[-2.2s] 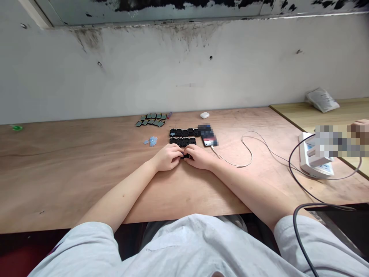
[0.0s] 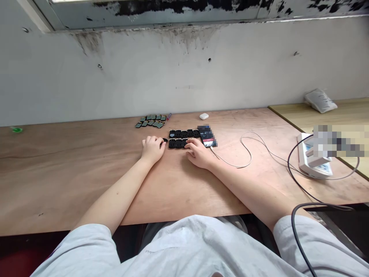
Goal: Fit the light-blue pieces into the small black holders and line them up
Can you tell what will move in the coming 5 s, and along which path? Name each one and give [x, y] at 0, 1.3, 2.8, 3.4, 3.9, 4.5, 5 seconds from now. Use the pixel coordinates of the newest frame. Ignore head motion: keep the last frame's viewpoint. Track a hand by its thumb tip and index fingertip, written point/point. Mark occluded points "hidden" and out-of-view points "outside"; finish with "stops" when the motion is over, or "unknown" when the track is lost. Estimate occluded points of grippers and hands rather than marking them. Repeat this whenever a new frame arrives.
small black holder: [196, 133] hidden [180, 160] [183, 158] [185, 157] [185, 157] [182, 158]
small black holder: [191, 140] hidden [199, 143] stops
light-blue piece: hidden [154, 141] hidden [181, 156] [183, 156] [183, 157] [180, 158]
left hand: [164, 143]/[163, 144] [155, 142]/[156, 138] [161, 140]/[162, 140] [179, 156]/[184, 157] [181, 158]/[183, 160] [182, 159]/[184, 160] [180, 161]/[183, 160]
right hand: [188, 153]/[184, 148] [190, 144]/[194, 144] [184, 163]/[181, 161] [185, 160]/[188, 157] [185, 160]/[188, 158] [185, 161]/[186, 158] [185, 159]/[185, 158]

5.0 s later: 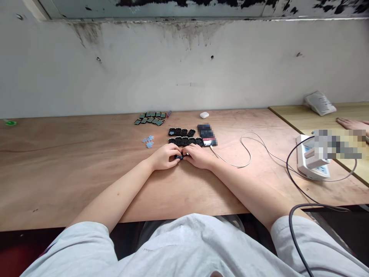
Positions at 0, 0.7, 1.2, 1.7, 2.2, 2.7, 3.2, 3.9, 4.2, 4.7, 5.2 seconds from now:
small black holder: [182, 157] [183, 155] [183, 154] [183, 153] [173, 136] [168, 134] stops
light-blue piece: [180, 157] [181, 155] [181, 154] [182, 153] [170, 136] hidden hidden hidden hidden hidden hidden
left hand: [179, 159]/[183, 159] [180, 159]/[184, 158] [179, 159]/[184, 159] [180, 156]/[183, 155] [170, 141]/[172, 140] [165, 139]/[166, 138] stops
right hand: [185, 158]/[184, 157] [185, 157]/[185, 156] [185, 157]/[185, 156] [186, 155]/[184, 153] [189, 152]/[184, 149] [193, 153]/[184, 152] [192, 154]/[184, 153] [192, 155]/[184, 155] stops

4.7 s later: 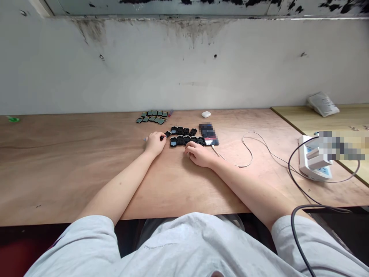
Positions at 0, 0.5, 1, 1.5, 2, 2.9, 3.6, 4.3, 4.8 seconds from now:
left hand: [165, 138]/[166, 138] [165, 138]/[166, 138] [164, 137]/[165, 135] [169, 139]/[170, 135] [169, 139]/[171, 136] [168, 140]/[173, 135] [169, 140]/[173, 135] [162, 140]/[163, 140] [162, 140]/[159, 140]

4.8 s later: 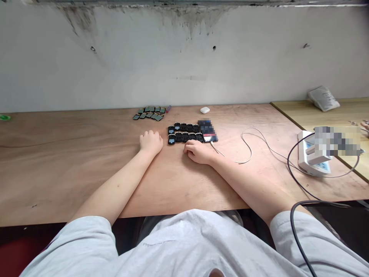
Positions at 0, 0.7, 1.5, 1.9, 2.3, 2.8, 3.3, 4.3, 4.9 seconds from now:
small black holder: [199, 137] [199, 137] [199, 137] hidden hidden hidden hidden [179, 153] [181, 154]
light-blue piece: hidden hidden hidden hidden hidden [160, 133] [165, 138] [175, 148] [180, 152]
left hand: [159, 137]/[157, 137] [154, 141]/[156, 140] [150, 141]/[151, 139] [150, 140]/[151, 138] [154, 136]/[156, 134] [157, 133]/[161, 134] [167, 139]/[169, 139] [174, 148]/[178, 149] [179, 157]/[181, 157]
right hand: [191, 152]/[186, 155] [191, 152]/[186, 155] [190, 149]/[185, 151] [191, 145]/[188, 146] [193, 142]/[192, 143] [196, 142]/[196, 141] [185, 152]/[185, 154] stops

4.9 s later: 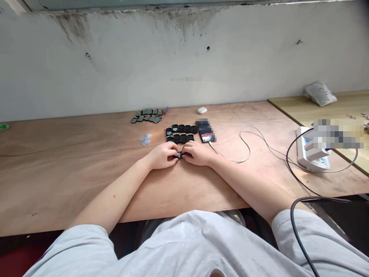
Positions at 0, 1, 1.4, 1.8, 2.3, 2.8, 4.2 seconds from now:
small black holder: [179, 155] [182, 152] [182, 153] [182, 152] [182, 151] [176, 139] [163, 138]
light-blue piece: [179, 154] [181, 152] [181, 151] [180, 151] [180, 151] [171, 140] [160, 141]
left hand: [177, 158]/[180, 158] [178, 155]/[182, 157] [177, 155]/[183, 154] [178, 155]/[182, 154] [179, 155]/[181, 156] [170, 143]/[171, 144] [163, 141]/[161, 143]
right hand: [184, 156]/[182, 156] [183, 156]/[184, 154] [182, 155]/[184, 153] [183, 155]/[184, 154] [182, 155]/[184, 154] [187, 152]/[180, 146] [184, 153]/[184, 156]

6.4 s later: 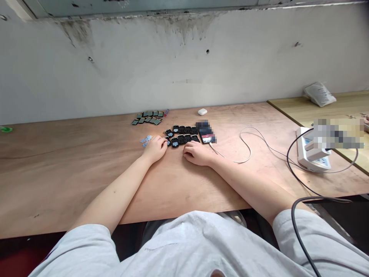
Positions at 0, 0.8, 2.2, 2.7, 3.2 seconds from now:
left hand: [166, 142]/[168, 143] [168, 143]/[170, 143] [170, 145]/[171, 144] [172, 147]/[173, 146] [174, 142]/[174, 139]

